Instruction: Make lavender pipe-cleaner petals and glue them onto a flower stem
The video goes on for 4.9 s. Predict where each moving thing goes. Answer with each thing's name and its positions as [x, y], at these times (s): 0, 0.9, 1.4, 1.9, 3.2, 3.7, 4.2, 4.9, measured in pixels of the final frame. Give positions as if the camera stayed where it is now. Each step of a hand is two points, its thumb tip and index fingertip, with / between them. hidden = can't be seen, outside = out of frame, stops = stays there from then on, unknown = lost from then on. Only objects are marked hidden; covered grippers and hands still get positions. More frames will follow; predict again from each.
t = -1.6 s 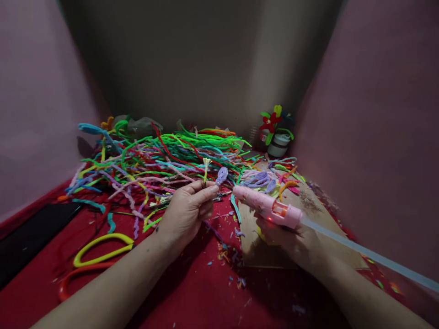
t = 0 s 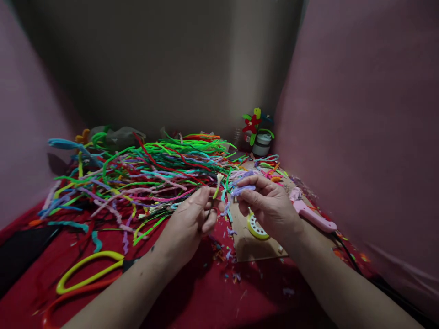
wire flower stem with pale yellow stamens: [217, 191] [227, 200] [227, 202] [227, 204] [229, 207] [207, 188] stops
lavender pipe-cleaner petal: [243, 191] [244, 193] [243, 194] [243, 194] [239, 195] [216, 175] [214, 176] [212, 176]
left hand: [214, 191]/[221, 201] [227, 204]/[225, 217] [227, 205]/[231, 218] [232, 210]/[240, 215] [231, 212]/[226, 220] [213, 194]/[212, 195] stops
right hand: [241, 194]/[240, 189] [240, 196]/[239, 191] [237, 198]/[237, 192] [237, 197]/[237, 193] [238, 208]/[235, 187] [263, 170]/[260, 167] [259, 182]/[256, 178] [260, 181]/[261, 177]

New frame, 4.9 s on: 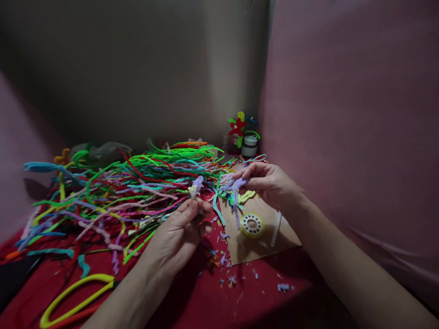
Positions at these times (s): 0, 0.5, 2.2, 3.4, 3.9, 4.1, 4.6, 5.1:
pink hot glue gun: [288, 205] [288, 205] [257, 203] [251, 205] [254, 205] [252, 206] [255, 207] [256, 209]
wire flower stem with pale yellow stamens: [193, 198] [200, 206] [186, 196] [190, 198] [192, 198] stops
lavender pipe-cleaner petal: [198, 184] [208, 188] [198, 182] [201, 186] [203, 186] [203, 186] stops
lavender pipe-cleaner petal: [239, 186] [225, 195] [207, 197] [208, 199] stops
left hand: [201, 203]/[200, 204] [209, 210]/[213, 213] [191, 199]/[195, 209] [196, 201]/[199, 209] [198, 201]/[198, 210] [199, 202]/[198, 211] stops
right hand: [245, 184]/[246, 180] [234, 194]/[238, 190] [259, 222]/[242, 214] [253, 226]/[232, 207] [256, 224]/[242, 214] [252, 225]/[233, 206] [255, 224]/[238, 208] [256, 227]/[245, 227]

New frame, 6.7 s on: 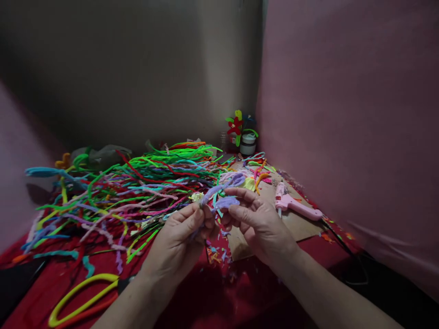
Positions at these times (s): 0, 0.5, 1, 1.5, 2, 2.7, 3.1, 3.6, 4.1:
wire flower stem with pale yellow stamens: [199, 204] [209, 208] [218, 211] [220, 211] [220, 210] [219, 212] [221, 212] [220, 213] [185, 189]
lavender pipe-cleaner petal: [212, 192] [220, 187] [222, 190] [218, 191] [214, 193] [212, 194] [215, 195] [215, 196] [177, 169]
lavender pipe-cleaner petal: [226, 202] [222, 210] [236, 202] [237, 200] [232, 194] [230, 195] [233, 193] [232, 194] [197, 167]
left hand: [204, 211]/[209, 220] [216, 211]/[220, 215] [221, 215]/[225, 217] [225, 216]/[227, 221] [223, 218]/[218, 220] [223, 217]/[218, 219] [223, 219]/[220, 219] [224, 222]/[219, 221] [195, 194]/[190, 190]
right hand: [227, 209]/[226, 193] [227, 202]/[235, 199] [224, 201]/[233, 202] [224, 198]/[235, 200] [222, 199]/[233, 199] [233, 201]/[228, 191] [229, 200]/[228, 200] [227, 202]/[228, 201] [247, 163]/[245, 162]

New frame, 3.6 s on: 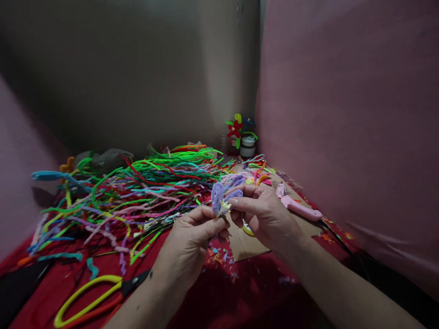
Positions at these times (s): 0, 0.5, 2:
wire flower stem with pale yellow stamens: [222, 213] [188, 191] [205, 205]
lavender pipe-cleaner petal: [217, 196] [180, 171] [198, 189]
lavender pipe-cleaner petal: [233, 195] [199, 169] [214, 189]
lavender pipe-cleaner petal: hidden [236, 181] [226, 192]
left hand: [226, 222]/[221, 221] [197, 195]/[193, 191] [216, 208]/[208, 206]
right hand: [229, 202]/[229, 202] [248, 165]/[246, 164] [238, 198]/[228, 195]

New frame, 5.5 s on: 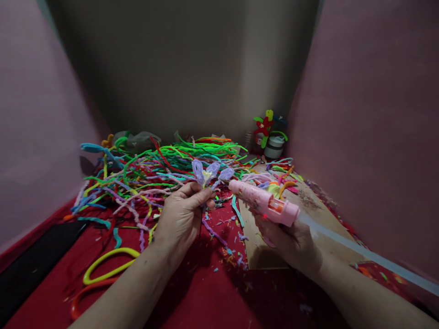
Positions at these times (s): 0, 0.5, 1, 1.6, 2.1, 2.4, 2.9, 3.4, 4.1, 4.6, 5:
pink hot glue gun: hidden hidden hidden [309, 207] [317, 214] stops
wire flower stem with pale yellow stamens: [204, 186] [205, 186] [207, 185] [211, 187] [223, 199] [219, 197] [222, 200] [222, 202] [224, 203] [225, 206] [227, 206]
lavender pipe-cleaner petal: [198, 170] [198, 170] [200, 169] [204, 171] [217, 181] [212, 178] [213, 182] [213, 183] [214, 185] [212, 187] [214, 189]
lavender pipe-cleaner petal: [213, 170] [213, 170] [215, 170] [220, 171] [233, 183] [230, 179] [227, 180] [228, 181] [229, 182] [224, 182] [224, 182]
lavender pipe-cleaner petal: [225, 175] [225, 176] [227, 176] [232, 178] [246, 187] [251, 185] [248, 195] [244, 188] [241, 190] [239, 187] [242, 193]
left hand: [215, 190]/[203, 192] [216, 191]/[203, 192] [216, 190]/[204, 193] [223, 194]/[208, 195] [234, 207]/[226, 204] [231, 204]/[222, 200] [232, 208]/[220, 207] [232, 209]/[220, 210] [234, 213]/[222, 208] [238, 215]/[224, 211] [243, 214]/[230, 211]

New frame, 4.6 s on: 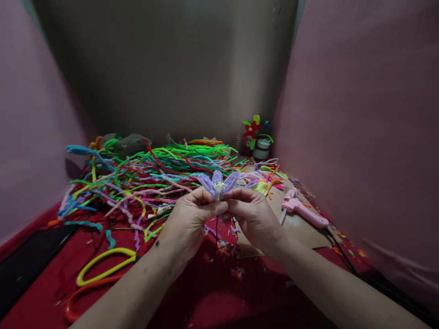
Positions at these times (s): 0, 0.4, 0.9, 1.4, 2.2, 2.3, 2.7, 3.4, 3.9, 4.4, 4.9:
wire flower stem with pale yellow stamens: [218, 198] [220, 199] [219, 202] [225, 196] [228, 200] [228, 201] [226, 199] [229, 203] [231, 208] [211, 190] [210, 193]
lavender pipe-cleaner petal: [206, 183] [208, 184] [204, 190] [211, 184] [213, 189] [213, 192] [211, 192] [216, 198] [222, 210] [192, 179] [191, 179]
lavender pipe-cleaner petal: [217, 178] [218, 178] [218, 178] [219, 175] [223, 179] [222, 180] [217, 182] [221, 184] [220, 191] [194, 172] [195, 175]
lavender pipe-cleaner petal: [230, 182] [233, 187] [232, 192] [238, 182] [238, 184] [239, 186] [235, 186] [239, 184] [238, 186] [210, 169] [208, 173]
left hand: [230, 206]/[217, 204] [234, 205]/[223, 203] [236, 209]/[228, 205] [228, 202]/[230, 203] [236, 208]/[230, 206] [237, 208]/[230, 205] [237, 208]/[230, 210] [236, 209]/[236, 212] [238, 216]/[238, 218] [218, 195]/[214, 192] [215, 192]/[211, 192]
right hand: [225, 203]/[226, 200] [225, 212]/[228, 206] [229, 214]/[228, 208] [233, 201]/[233, 198] [235, 206]/[235, 206] [234, 206]/[235, 207] [234, 206]/[233, 202] [241, 186]/[248, 199] [239, 192]/[254, 205] [252, 165]/[251, 167] [253, 178]/[249, 179]

